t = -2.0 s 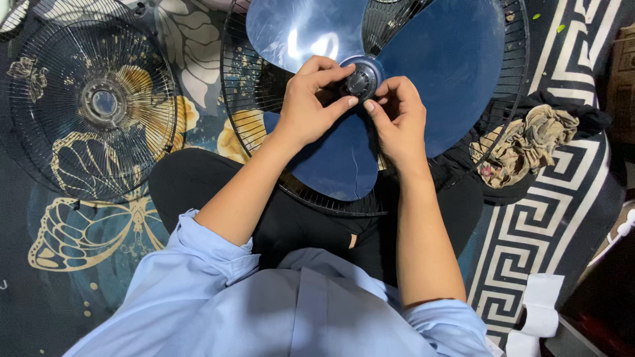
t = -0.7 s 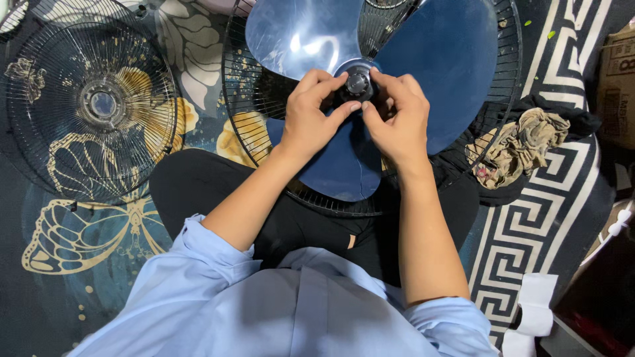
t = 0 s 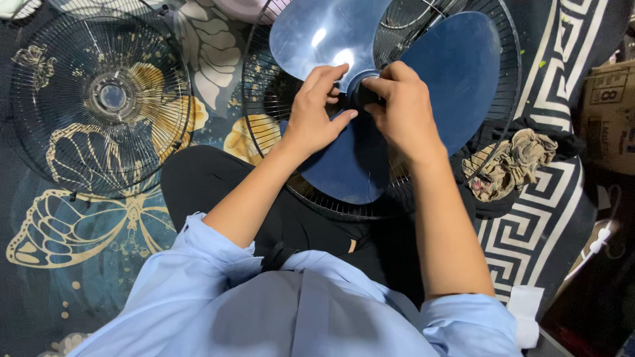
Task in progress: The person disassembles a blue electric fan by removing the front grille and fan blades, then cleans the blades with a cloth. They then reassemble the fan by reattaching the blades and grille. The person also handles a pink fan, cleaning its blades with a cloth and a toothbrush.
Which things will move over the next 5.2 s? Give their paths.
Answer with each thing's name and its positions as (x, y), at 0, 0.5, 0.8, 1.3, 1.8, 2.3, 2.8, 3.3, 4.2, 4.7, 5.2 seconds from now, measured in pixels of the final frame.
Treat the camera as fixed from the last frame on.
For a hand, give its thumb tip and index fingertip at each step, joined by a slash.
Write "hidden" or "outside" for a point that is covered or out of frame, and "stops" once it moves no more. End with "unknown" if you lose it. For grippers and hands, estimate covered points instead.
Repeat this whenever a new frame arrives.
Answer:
left hand: (354, 114)/(348, 64) (366, 111)/(355, 41) (355, 120)/(351, 44) (368, 123)/(351, 41) (367, 129)/(351, 39) (368, 129)/(349, 39) (367, 125)/(351, 37) (365, 124)/(352, 37) (366, 121)/(355, 35) stops
right hand: (370, 109)/(365, 78) (365, 109)/(367, 89) (365, 103)/(373, 85) (372, 120)/(345, 93) (371, 114)/(358, 102) (374, 117)/(358, 97) (370, 113)/(362, 89) (372, 112)/(360, 89) (364, 101)/(382, 87) (364, 99)/(383, 77) (358, 96)/(386, 71)

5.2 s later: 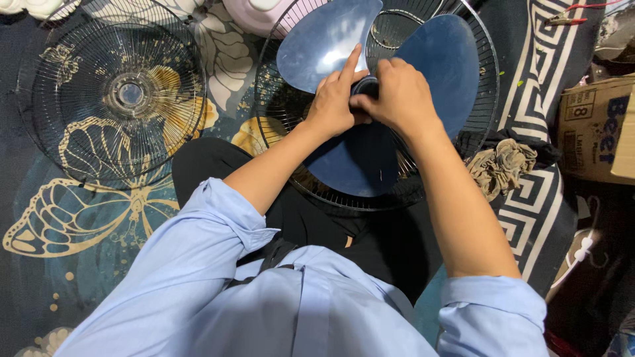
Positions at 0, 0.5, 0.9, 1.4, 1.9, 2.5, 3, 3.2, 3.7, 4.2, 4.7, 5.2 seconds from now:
black stand fan body with rear grille: (376, 88) (376, 88) (378, 100) (372, 101) (381, 101) (375, 93) (368, 99) stops
left hand: (367, 123)/(356, 45) (369, 118)/(356, 44) (370, 119)/(366, 58) (366, 118)/(360, 56) (373, 115)/(371, 71) (365, 108)/(363, 63) (363, 119)/(350, 37) stops
right hand: (359, 101)/(383, 80) (367, 114)/(373, 82) (372, 106)/(359, 91) (379, 99)/(363, 78) (369, 95)/(388, 75) (372, 89)/(370, 69) (373, 100)/(346, 78) (361, 102)/(373, 69) (363, 106)/(374, 70) (368, 98)/(387, 77) (370, 100)/(386, 82) (368, 102)/(375, 83)

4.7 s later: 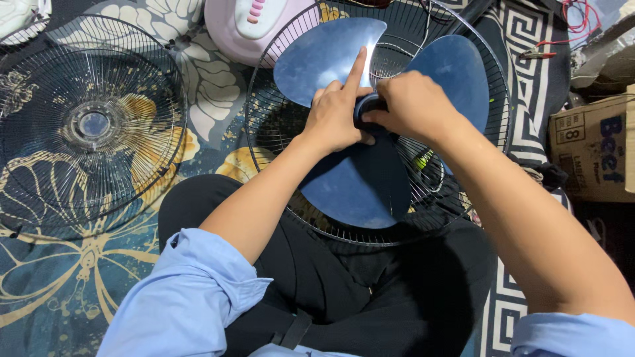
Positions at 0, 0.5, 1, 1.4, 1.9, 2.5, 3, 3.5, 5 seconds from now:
right hand: (375, 120)/(390, 102) (375, 121)/(381, 102) (375, 118)/(388, 103) (377, 121)/(390, 96) (375, 123)/(391, 101) (377, 120)/(388, 102) (376, 120)/(387, 103) (373, 121)/(383, 103) (372, 123)/(369, 94)

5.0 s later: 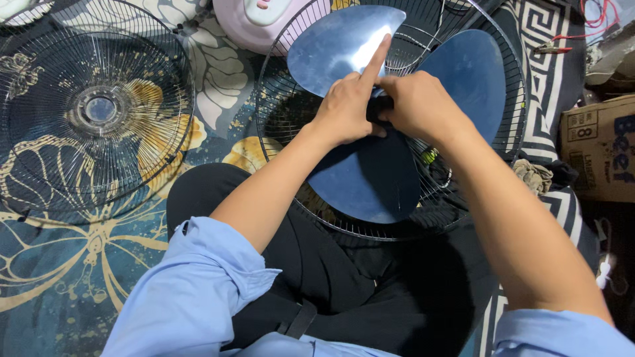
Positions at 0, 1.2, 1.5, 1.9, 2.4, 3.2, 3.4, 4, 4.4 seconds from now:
black blade lock nut: (382, 106) (403, 109) (400, 106) (407, 107) (411, 104) (393, 133) stops
blue three-blade fan propeller: (382, 107) (393, 112) (395, 109) (394, 109) (397, 109) (389, 119) (383, 121) (388, 143) (388, 143)
front wire grille with blue logo cap: (99, 108) (99, 108) (99, 108) (99, 108) (99, 108) (95, 102) (76, 88) outside (331, 98)
left hand: (382, 134)/(385, 39) (396, 121)/(381, 96) (397, 113)/(375, 102) (406, 117)/(390, 89) (417, 116)/(393, 99) (160, 149)/(156, 140) (61, 128)/(51, 121) outside outside
right hand: (382, 117)/(379, 87) (387, 152)/(384, 161) (389, 149)/(387, 153) (381, 149)/(380, 157) (378, 152)/(379, 156) (388, 157)/(387, 159) (393, 152)/(397, 156) (409, 150)/(422, 128) (471, 160)/(475, 122)

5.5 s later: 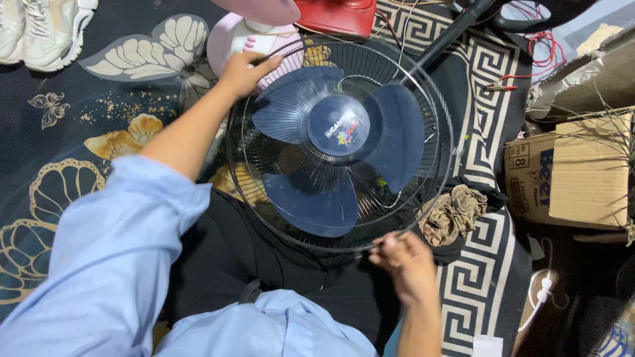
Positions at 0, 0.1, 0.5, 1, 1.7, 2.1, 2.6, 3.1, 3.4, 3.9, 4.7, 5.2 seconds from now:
front wire grille with blue logo cap: (338, 125) (337, 130) (336, 132) (356, 138) (329, 141) (334, 151) (332, 153) (322, 134) (321, 131) (323, 137) (325, 131) (326, 129)
black stand fan body with rear grille: (337, 145) (337, 145) (337, 145) (337, 145) (337, 145) (337, 145) (337, 145) (337, 145) (324, 142) (326, 150) (325, 147) (326, 144)
left hand: (278, 64)/(269, 62) (288, 59)/(278, 56) (289, 58)/(281, 56) (239, 165)/(247, 168) (271, 232)/(274, 218) (258, 208)/(256, 206) (245, 118)/(236, 116) (244, 107)/(239, 115) (245, 104)/(240, 111) (237, 114)/(232, 116) (234, 130)/(232, 128) (234, 127)/(234, 123)
right hand: (389, 240)/(387, 241) (374, 251)/(370, 246) (368, 242)/(363, 243) (487, 137)/(482, 124) (416, 85)/(423, 86) (416, 97)/(431, 96) (429, 198)/(421, 200) (426, 173)/(424, 178) (424, 170)/(423, 173) (428, 173)/(431, 171) (399, 219)/(401, 217) (398, 218)/(402, 217)

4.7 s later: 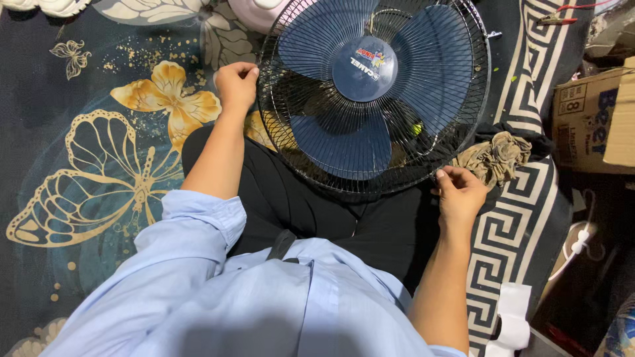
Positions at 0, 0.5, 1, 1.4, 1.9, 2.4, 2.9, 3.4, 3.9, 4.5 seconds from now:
black stand fan body with rear grille: (367, 87) (369, 84) (369, 81) (371, 81) (367, 84) (367, 72) stops
left hand: (255, 69)/(253, 67) (256, 65)/(256, 60) (258, 46)/(260, 53) (260, 45)/(259, 55) (260, 51)/(263, 56) (258, 46)/(259, 43) (259, 59)/(262, 48) (262, 54)/(260, 49) (258, 49)/(260, 55) (266, 24)/(260, 41)
right hand: (440, 170)/(442, 169) (438, 169)/(443, 169) (437, 168)/(440, 168) (437, 169)/(438, 171) (468, 142)/(456, 139) (465, 132)/(452, 133) (466, 136)/(453, 138) (466, 133)/(454, 124) (464, 135)/(461, 124) (506, 71)/(518, 57)

